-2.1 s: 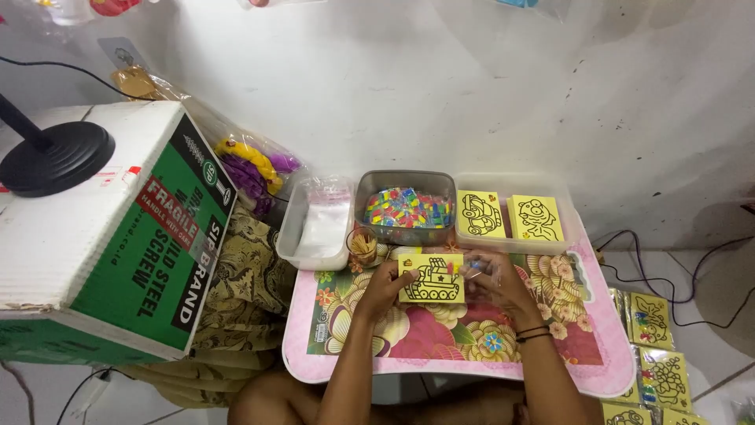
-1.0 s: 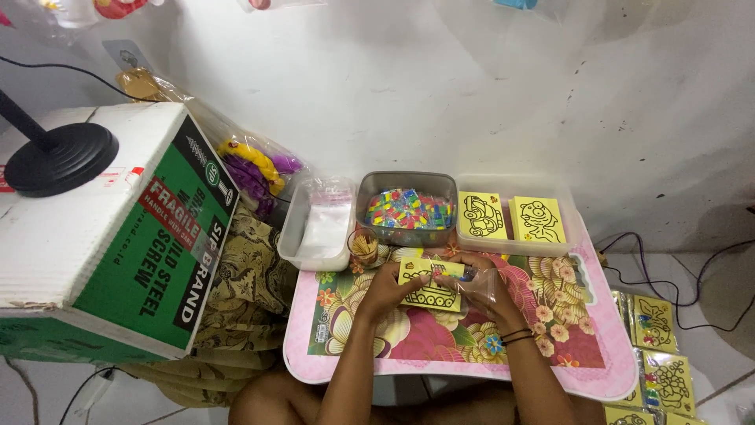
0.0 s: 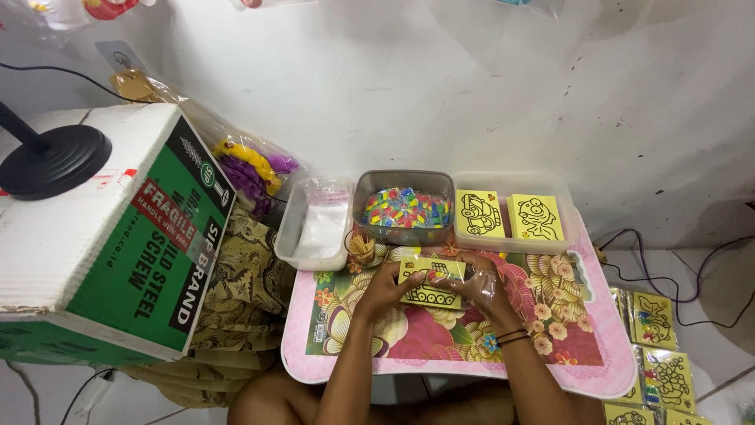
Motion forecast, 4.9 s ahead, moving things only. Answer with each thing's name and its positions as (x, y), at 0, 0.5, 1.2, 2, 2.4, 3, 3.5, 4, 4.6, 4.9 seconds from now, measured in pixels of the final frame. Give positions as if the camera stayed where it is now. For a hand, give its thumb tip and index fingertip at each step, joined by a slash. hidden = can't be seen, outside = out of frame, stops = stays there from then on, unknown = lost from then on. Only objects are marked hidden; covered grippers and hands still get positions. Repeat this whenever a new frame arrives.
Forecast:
yellow tank picture card in clear sleeve: (431, 282) (430, 281) (429, 285) (431, 285) (432, 284) (434, 284) (434, 285) (434, 278) (418, 269) (414, 277)
strip of colored sand packets: (444, 275) (437, 272) (434, 272) (428, 269) (428, 267) (427, 267) (428, 266) (425, 260) (411, 255) hidden
left hand: (422, 276)/(416, 286) (422, 272)/(418, 284) (422, 268)/(416, 286) (419, 269)/(408, 290) (419, 269)/(407, 290) (420, 274)/(409, 289) (418, 272)/(409, 288) (413, 267)/(412, 282) (399, 261)/(408, 271) (397, 266)/(405, 257)
right hand: (434, 284)/(453, 276) (447, 276)/(447, 267) (442, 275)/(440, 265) (443, 276)/(442, 272) (442, 272)/(443, 271) (440, 272)/(446, 271) (441, 275)/(446, 273) (453, 266)/(453, 259) (441, 241)/(433, 232) (372, 261)/(348, 235)

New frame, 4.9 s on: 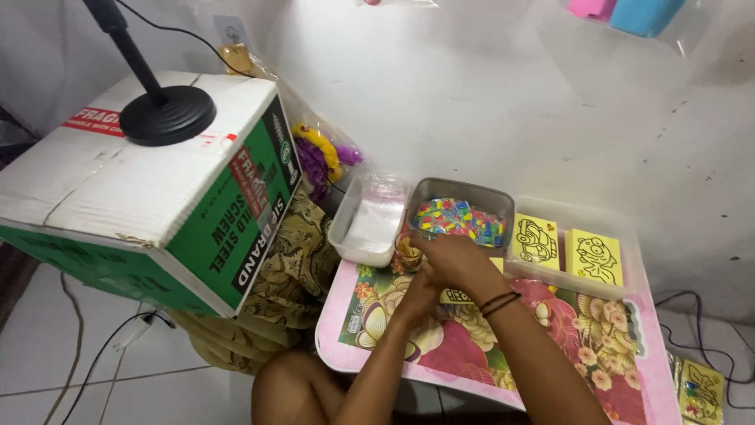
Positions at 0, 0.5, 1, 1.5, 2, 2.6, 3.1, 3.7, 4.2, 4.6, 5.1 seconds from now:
yellow tank picture card in clear sleeve: (462, 289) (457, 289) (457, 290) (477, 279) (475, 282) (479, 287) (478, 296) (478, 284) stops
small wooden stick: hidden hidden (417, 246) (550, 265) (564, 289) (529, 297) (531, 293) (510, 291) hidden hidden hidden
left hand: (448, 275)/(455, 268) (446, 274)/(460, 271) (446, 275)/(454, 289) (462, 269)/(462, 286) (455, 267)/(461, 279) (461, 271)/(463, 287) (463, 276)/(459, 289) (456, 267)/(465, 279) (479, 293)/(473, 285) (476, 295)/(469, 284) (473, 294)/(471, 283)
right hand: (428, 265)/(410, 235) (426, 257)/(432, 253) (431, 258)/(430, 257) (569, 276)/(565, 265) (578, 301)/(575, 294) (529, 303)/(523, 297) (530, 297)/(527, 289) (508, 288)/(507, 282) (504, 293)/(504, 288) (513, 294)/(510, 288) (529, 297)/(499, 295)

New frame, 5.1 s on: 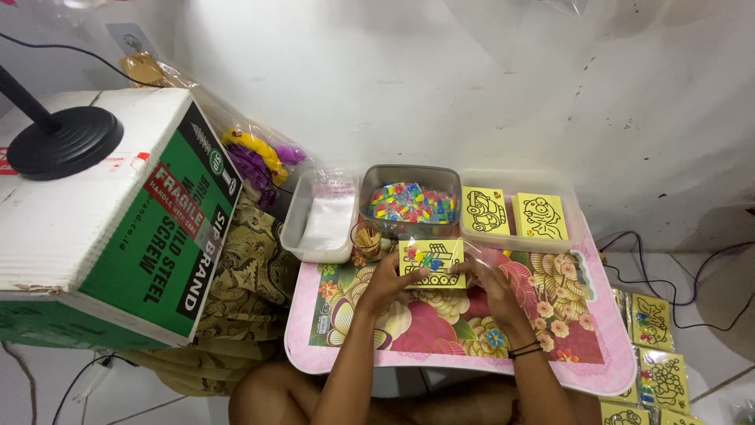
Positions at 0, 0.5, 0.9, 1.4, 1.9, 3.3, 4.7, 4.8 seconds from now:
yellow tank picture card in clear sleeve: (432, 263) (433, 266) (429, 262) (429, 258) (455, 280) (443, 285) (447, 292) (447, 292)
strip of colored sand packets: (425, 259) (424, 253) (420, 253) (418, 252) (450, 289) (440, 295) (446, 302) (446, 303)
left hand: (427, 274)/(425, 263) (429, 277)/(427, 266) (425, 271)/(424, 261) (426, 268)/(424, 255) (414, 254)/(430, 261) (417, 254)/(412, 238) (425, 263)/(425, 250) (425, 262)/(425, 251)
right hand: (480, 267)/(453, 270) (476, 262)/(442, 257) (490, 260)/(448, 269) (486, 261)/(475, 249) (483, 260)/(517, 233) (469, 274)/(480, 241) (468, 261)/(464, 263) (469, 262)/(464, 262)

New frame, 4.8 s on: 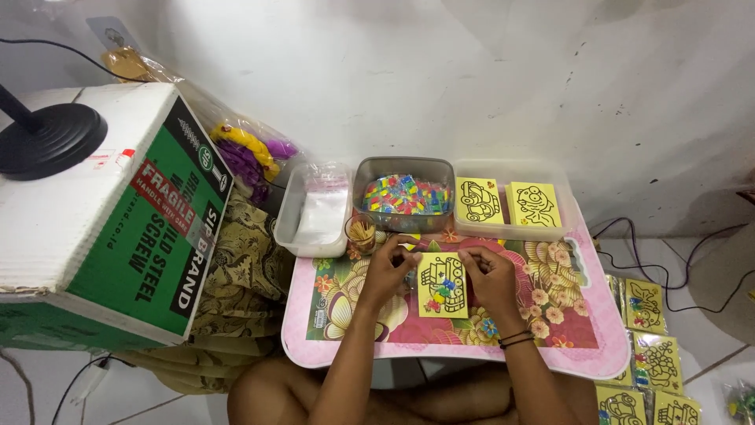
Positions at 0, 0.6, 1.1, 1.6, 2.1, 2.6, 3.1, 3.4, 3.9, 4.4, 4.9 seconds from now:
yellow tank picture card in clear sleeve: (442, 284) (445, 284) (440, 286) (437, 288) (435, 286) (437, 285) (435, 286) (434, 288) (444, 287) (442, 284) (461, 275)
strip of colored sand packets: (441, 295) (443, 294) (438, 293) (437, 294) (434, 293) (434, 292) (433, 292) (431, 295) (443, 297) (441, 294) (458, 284)
left hand: (419, 255)/(419, 244) (417, 252)/(416, 248) (429, 270)/(430, 263) (429, 275)/(431, 268) (418, 261)/(425, 259) (420, 260)/(419, 258) (416, 263)/(419, 260) (418, 264)/(421, 259) (420, 254)/(415, 261) (419, 253)/(412, 262) (417, 251)/(409, 265)
right hand: (463, 253)/(458, 254) (466, 253)/(463, 251) (454, 256)/(454, 258) (442, 267)/(438, 262) (441, 267)/(436, 260) (449, 265)/(455, 260) (453, 265)/(455, 259) (454, 269)/(455, 263) (462, 261)/(469, 249) (458, 263)/(463, 249) (479, 249)/(489, 241)

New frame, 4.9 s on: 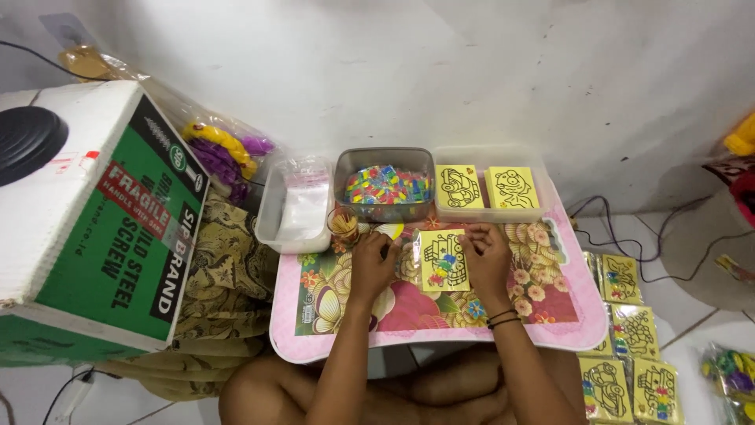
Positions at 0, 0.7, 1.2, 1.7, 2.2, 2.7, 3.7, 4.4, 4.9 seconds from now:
yellow tank picture card in clear sleeve: (444, 261) (551, 293) (669, 333) outside outside outside outside hidden hidden
strip of colored sand packets: (442, 270) (541, 303) (648, 343) (652, 383) (656, 418) outside hidden hidden hidden
left hand: (400, 241)/(393, 255) (401, 249)/(393, 258) (398, 245)/(388, 253) (393, 246)/(384, 254) (394, 243)/(386, 250) (396, 245)/(387, 250) (404, 250)/(399, 256) (419, 262)/(415, 258) (315, 197)/(315, 195)
right hand: (461, 235)/(470, 227) (563, 271)/(566, 260) (686, 322)/(706, 308) outside/(651, 401) (627, 422)/(635, 409) outside/(608, 411) (454, 267)/(452, 244) (430, 263)/(430, 242) (430, 268)/(431, 243)

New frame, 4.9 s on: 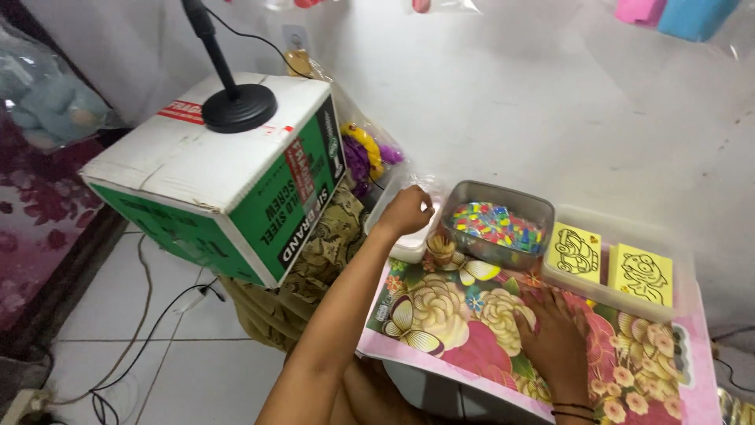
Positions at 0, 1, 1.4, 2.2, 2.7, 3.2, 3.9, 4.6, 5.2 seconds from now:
empty clear plastic bag: (413, 224) (422, 195) (515, 233) (531, 321) (532, 328) (525, 323) (523, 326) (529, 325) (530, 326)
left hand: (429, 211)/(428, 209) (425, 200)/(425, 186) (496, 223)/(524, 213) (508, 317)/(521, 273) (520, 317)/(523, 319) (519, 321)/(518, 317) (526, 314)/(520, 318) (526, 318)/(521, 331) (526, 305)/(517, 327)
right hand: (517, 317)/(525, 293) (520, 317)/(529, 295) (540, 319)/(540, 306) (563, 319)/(557, 315) (567, 320)/(560, 320) (558, 326)/(559, 323) (574, 323)/(556, 326) (584, 326)/(546, 335) (588, 329)/(551, 351)

